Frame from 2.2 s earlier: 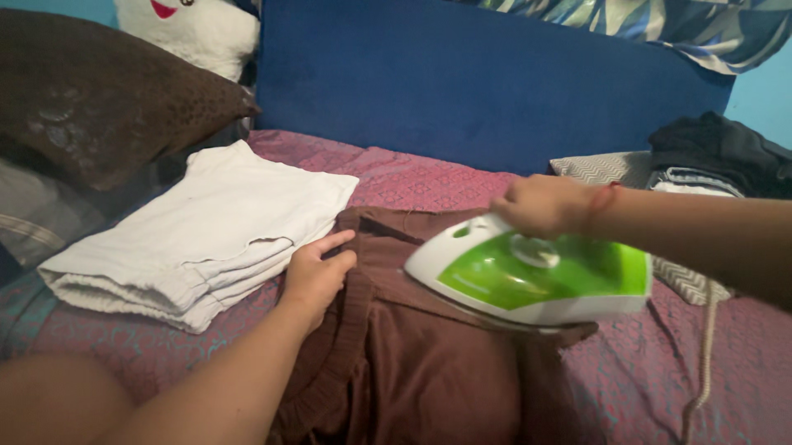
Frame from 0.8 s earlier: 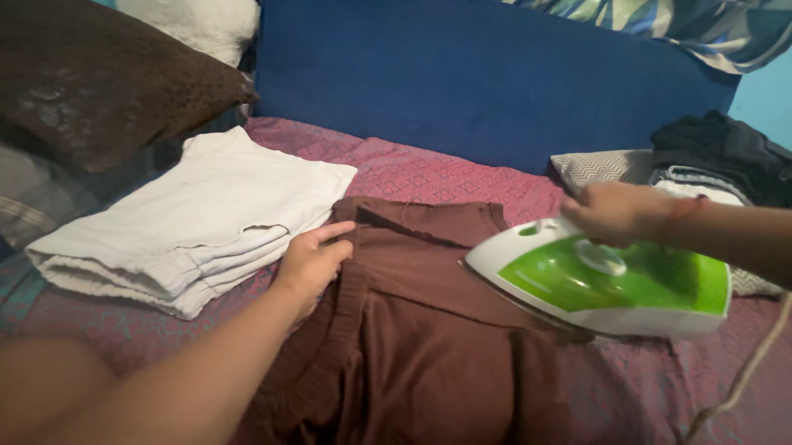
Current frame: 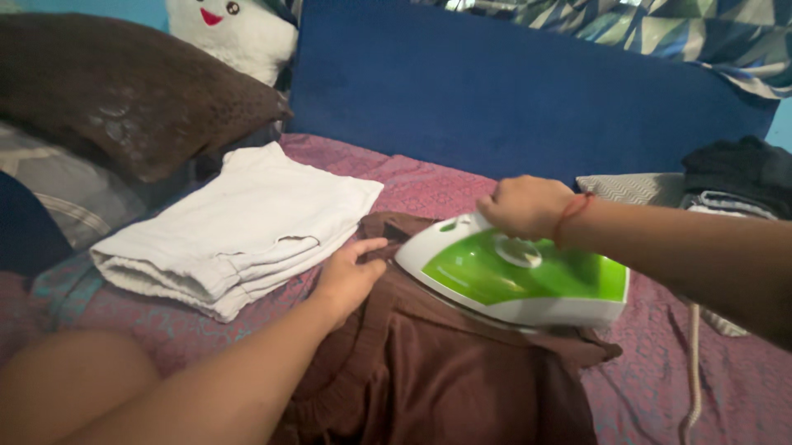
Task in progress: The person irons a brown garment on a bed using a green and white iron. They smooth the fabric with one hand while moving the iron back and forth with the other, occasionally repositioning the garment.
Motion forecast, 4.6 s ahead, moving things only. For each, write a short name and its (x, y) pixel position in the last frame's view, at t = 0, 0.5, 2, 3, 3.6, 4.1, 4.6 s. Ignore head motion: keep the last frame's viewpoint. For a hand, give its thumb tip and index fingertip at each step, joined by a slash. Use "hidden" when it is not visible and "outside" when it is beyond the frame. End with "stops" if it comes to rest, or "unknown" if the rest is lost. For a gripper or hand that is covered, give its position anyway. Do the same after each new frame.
green and white iron: (517, 269) (639, 299) (599, 283) (614, 282) (703, 227) (703, 248) (698, 229)
left hand: (381, 267)/(384, 243) (381, 267)/(385, 243) (377, 264)/(380, 239) (376, 266)/(381, 241) (374, 262)/(377, 242) (378, 262)/(377, 239) (403, 276)/(362, 223)
right hand: (483, 199)/(504, 224) (605, 223)/(623, 247) (569, 207)/(592, 239) (584, 205)/(598, 242) (765, 232)/(763, 231) (750, 275)/(750, 277) (737, 291)/(730, 290)

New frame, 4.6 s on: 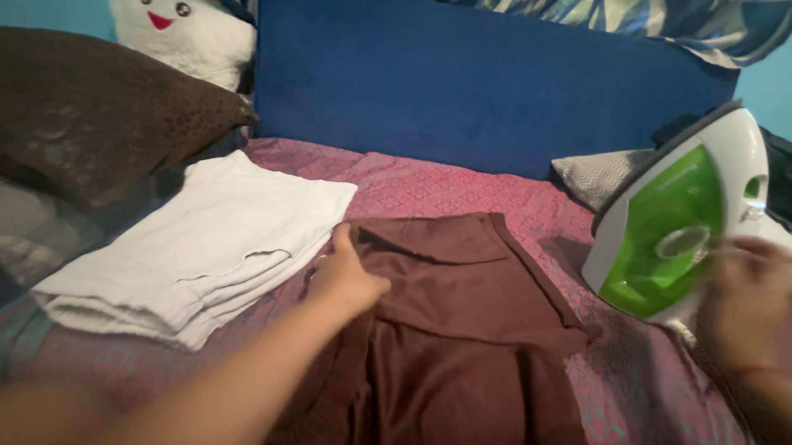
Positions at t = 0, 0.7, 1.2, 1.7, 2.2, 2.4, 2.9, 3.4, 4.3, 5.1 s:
green and white iron: (673, 222) (673, 222) (673, 222) (673, 222) (673, 222) (673, 222) (673, 222) (676, 214) (573, 261) (558, 247)
brown shorts: (433, 336) (471, 272) (454, 269) (456, 268) (461, 284) (458, 286) (462, 285) (461, 288) (444, 291) (446, 290)
left hand: (384, 284)/(337, 231) (416, 136)/(421, 89) (401, 227)/(374, 220) (360, 237)/(367, 235) (380, 252)/(351, 197) (421, 256)/(414, 217) (429, 261)/(411, 233) (397, 233)/(377, 220) (367, 238)/(376, 230) (357, 240)/(366, 228)
right hand: (715, 271)/(709, 270) (599, 169)/(602, 161) (523, 296)/(551, 304) (557, 327)/(549, 332) (579, 295)/(593, 300) (504, 256)/(514, 227) (622, 297)/(614, 295) (708, 214)/(696, 221) (526, 226)/(536, 218) (521, 187)/(543, 204)

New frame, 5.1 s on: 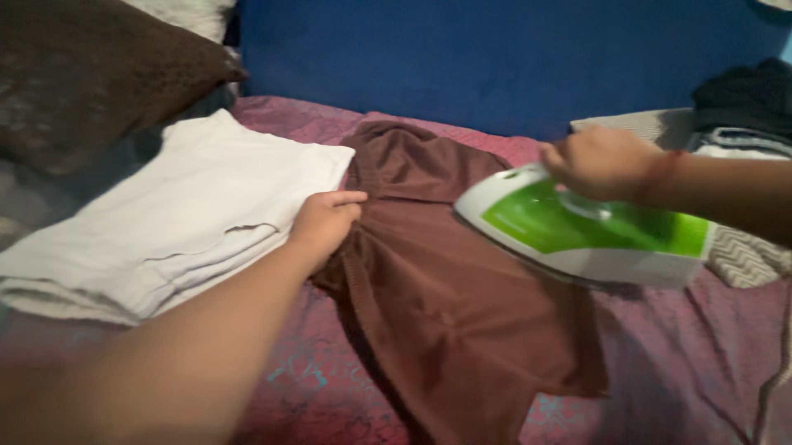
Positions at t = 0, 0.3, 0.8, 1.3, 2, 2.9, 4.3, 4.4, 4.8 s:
green and white iron: (587, 227) (628, 236) (518, 212) (555, 224) (602, 237) (567, 245) (577, 264) (572, 261) (501, 245)
brown shorts: (452, 269) (449, 270) (453, 274) (451, 271) (448, 270) (450, 275) (437, 276) (439, 276) (442, 288)
left hand: (354, 212)/(365, 199) (354, 210)/(369, 195) (352, 212)/(364, 199) (354, 211)/(365, 200) (356, 211)/(367, 198) (361, 210)/(367, 201) (350, 219)/(341, 222) stops
right hand: (544, 155)/(567, 175) (586, 173)/(583, 187) (479, 143)/(499, 166) (519, 149)/(539, 180) (560, 167)/(579, 191) (523, 172)/(554, 198) (532, 181)/(561, 210) (524, 177)/(557, 208) (454, 161)/(487, 196)

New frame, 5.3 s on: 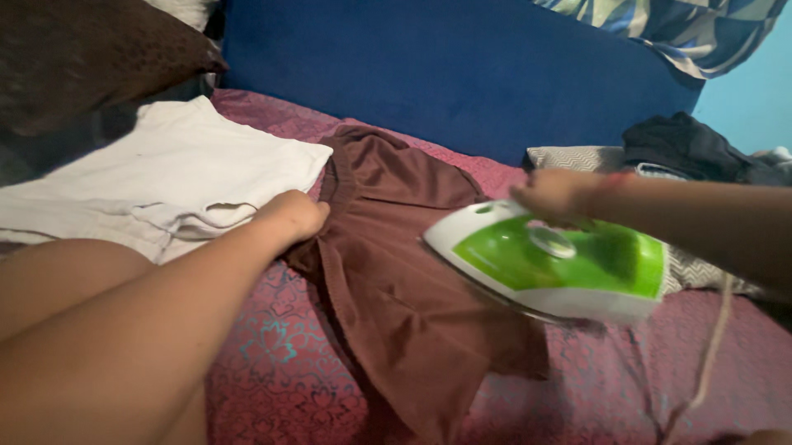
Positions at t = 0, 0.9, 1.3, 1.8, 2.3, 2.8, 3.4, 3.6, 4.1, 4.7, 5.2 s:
green and white iron: (549, 261) (475, 239) (525, 259) (515, 254) (485, 247) (512, 274) (481, 270) (498, 294) (455, 255) (467, 280) (463, 281)
brown shorts: (408, 267) (410, 282) (402, 266) (402, 270) (402, 282) (396, 276) (384, 281) (382, 280) (381, 288) (378, 288) (371, 294)
left hand: (325, 206)/(305, 213) (330, 210)/(314, 217) (326, 210)/(317, 219) (335, 208)/(306, 214) (333, 223)/(323, 230) (340, 212)/(327, 230) (326, 222)/(329, 237) (334, 223)/(333, 241) (331, 216)/(319, 226) (331, 220)/(310, 225) (330, 225)/(312, 228)
right hand: (512, 190)/(537, 219) (439, 167)/(461, 200) (483, 179)/(509, 218) (495, 171)/(509, 218) (460, 167)/(498, 219) (498, 225)/(471, 194) (464, 229)/(447, 183) (472, 244)/(449, 194) (425, 195)/(417, 168) (450, 230)/(430, 189) (462, 246)/(422, 193)

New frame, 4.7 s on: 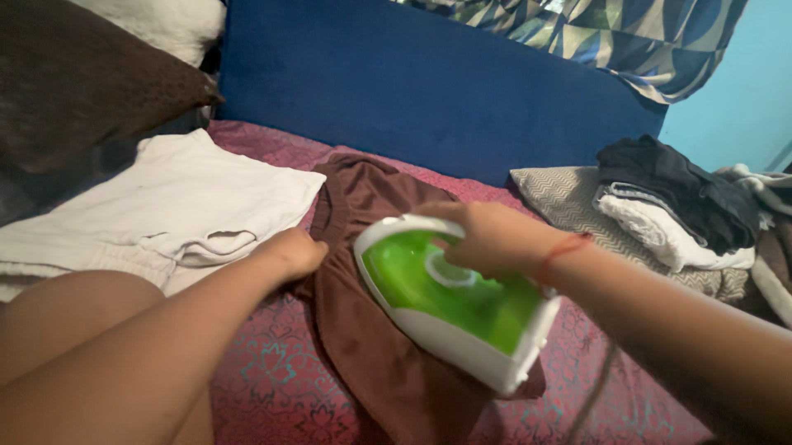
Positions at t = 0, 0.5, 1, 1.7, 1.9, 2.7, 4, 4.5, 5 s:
green and white iron: (453, 297) (449, 298) (436, 288) (441, 298) (448, 303) (456, 298) (570, 344) (450, 292) (590, 336)
brown shorts: (371, 309) (365, 315) (370, 322) (365, 324) (363, 329) (373, 347) (391, 292) (386, 350) (398, 294)
left hand: (324, 245)/(304, 251) (323, 249)/(305, 254) (327, 249)/(303, 252) (318, 252)/(300, 254) (318, 256)/(301, 257) (311, 256)/(289, 255) (322, 262)/(303, 240) (319, 263)/(332, 258) (306, 258)/(333, 249)
right hand: (435, 251)/(415, 213) (446, 265)/(408, 218) (417, 246)/(389, 204) (425, 262)/(396, 220) (453, 278)/(390, 226) (463, 280)/(408, 231) (550, 311)/(510, 268) (416, 243)/(411, 221) (562, 291)/(533, 259)

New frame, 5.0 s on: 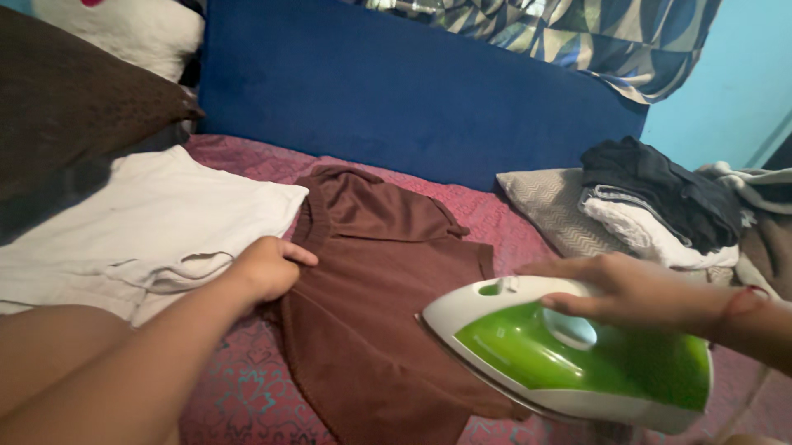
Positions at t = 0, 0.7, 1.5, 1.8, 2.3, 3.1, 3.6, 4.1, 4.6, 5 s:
green and white iron: (572, 351) (428, 301) (486, 313) (447, 299) (564, 350) (481, 306) (517, 334) (443, 281) (509, 337) (460, 290)
brown shorts: (381, 309) (365, 356) (366, 323) (360, 335) (380, 307) (369, 313) (376, 309) (371, 318) stops
right hand: (542, 306)/(514, 272) (393, 255)/(377, 228) (458, 268)/(472, 260) (416, 252)/(413, 234) (532, 302)/(509, 269) (445, 253)/(436, 235) (480, 277)/(474, 249) (406, 225)/(403, 216) (468, 272)/(469, 248) (425, 236)/(426, 224)

